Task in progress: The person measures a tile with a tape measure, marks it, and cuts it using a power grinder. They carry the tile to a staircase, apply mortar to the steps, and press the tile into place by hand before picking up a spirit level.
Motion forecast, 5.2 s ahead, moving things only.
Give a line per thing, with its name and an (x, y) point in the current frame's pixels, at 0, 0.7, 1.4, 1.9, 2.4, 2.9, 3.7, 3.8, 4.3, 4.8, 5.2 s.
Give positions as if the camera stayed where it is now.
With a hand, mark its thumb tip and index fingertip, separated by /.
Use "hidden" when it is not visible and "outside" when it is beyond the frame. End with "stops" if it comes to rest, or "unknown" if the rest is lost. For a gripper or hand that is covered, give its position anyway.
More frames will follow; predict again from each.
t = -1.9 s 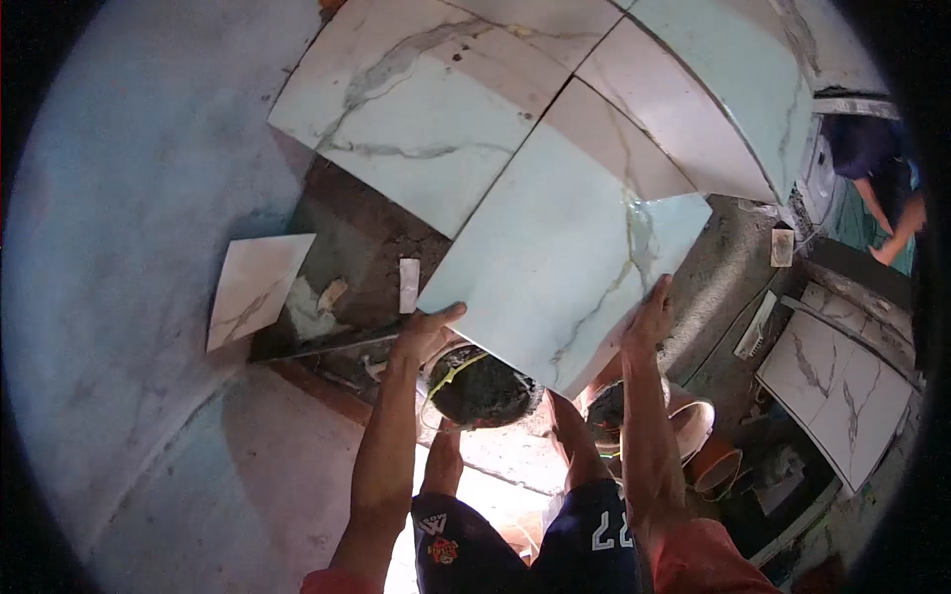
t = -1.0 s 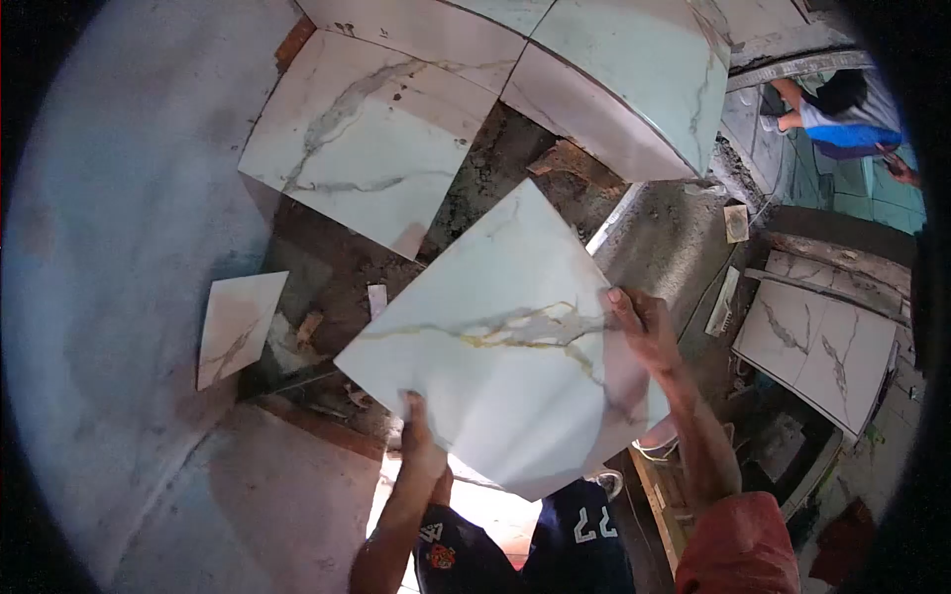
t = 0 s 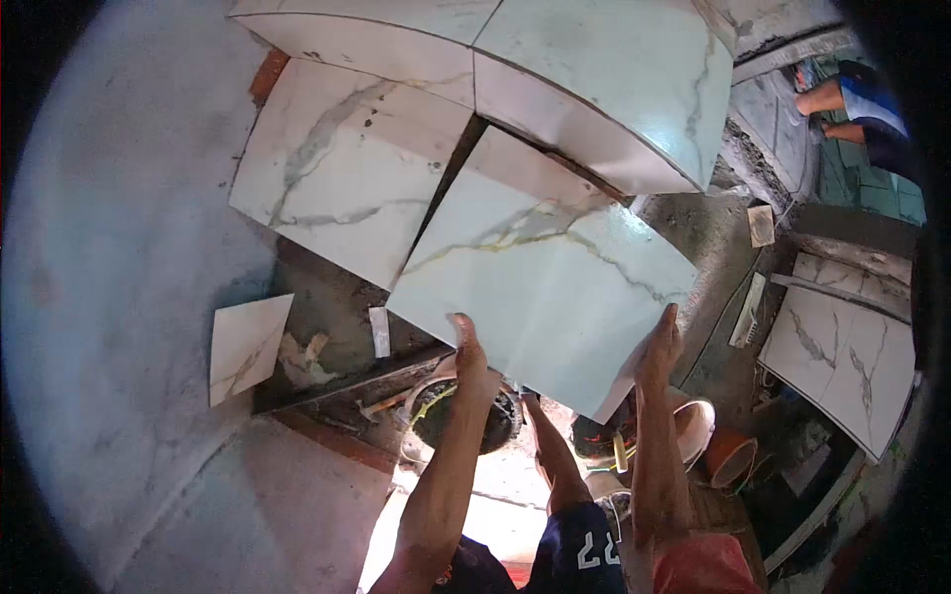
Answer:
large white marble-patterned tile: (541, 267) (537, 254) (536, 253) (536, 254) (536, 250) (536, 250) (536, 248) (536, 248) (545, 246) (553, 242) (553, 243)
left hand: (455, 315)/(483, 309) (457, 304)/(490, 292) (460, 305)/(482, 301) (451, 325)/(458, 324) (466, 325)/(468, 328) (468, 328)/(460, 325) stops
right hand: (675, 308)/(651, 307) (674, 282)/(649, 286) (667, 280)/(646, 288) (667, 279)/(648, 285) (665, 282)/(647, 284) (666, 279)/(646, 276) (663, 276)/(645, 278) (661, 275)/(644, 279) (661, 274)/(640, 275) (665, 275)/(651, 274) (663, 278)/(651, 278)

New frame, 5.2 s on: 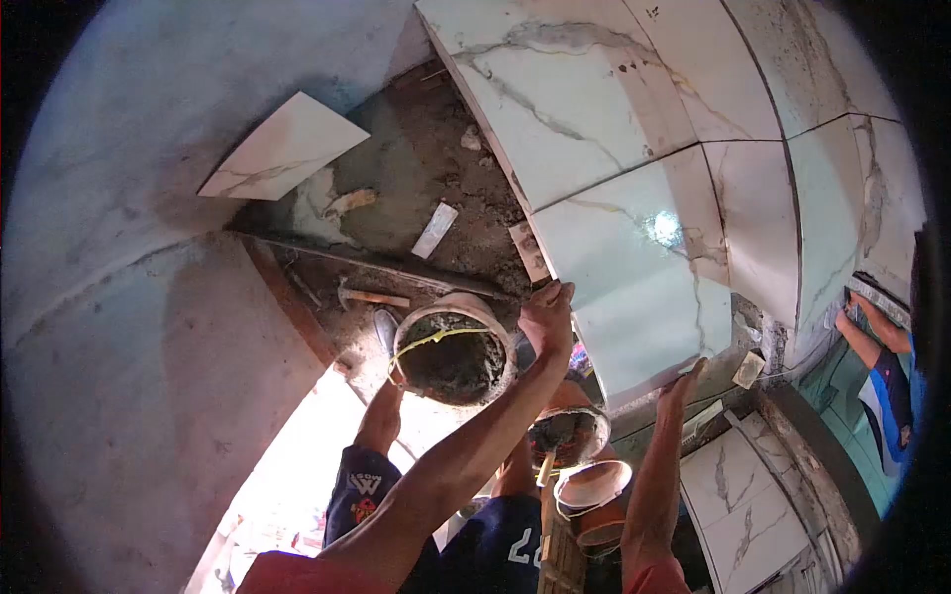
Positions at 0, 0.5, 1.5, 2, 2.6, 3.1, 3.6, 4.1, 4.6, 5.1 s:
small white tile offcut strip: (434, 230) (434, 230) (457, 224) (501, 482) hidden hidden hidden hidden hidden hidden
left hand: (567, 288)/(560, 284) (567, 288)/(560, 283) (367, 389)/(363, 371) (321, 352)/(325, 351) (537, 505)/(542, 493) (492, 574)/(515, 548) (613, 519)/(630, 515) outside/(689, 593) outside outside
right hand: (706, 360)/(689, 352) (605, 436)/(601, 436) (436, 229)/(458, 230) (491, 486)/(500, 479) (443, 565)/(438, 560) (481, 587)/(502, 582) (508, 593)/(512, 589) outside outside outside/(583, 593)

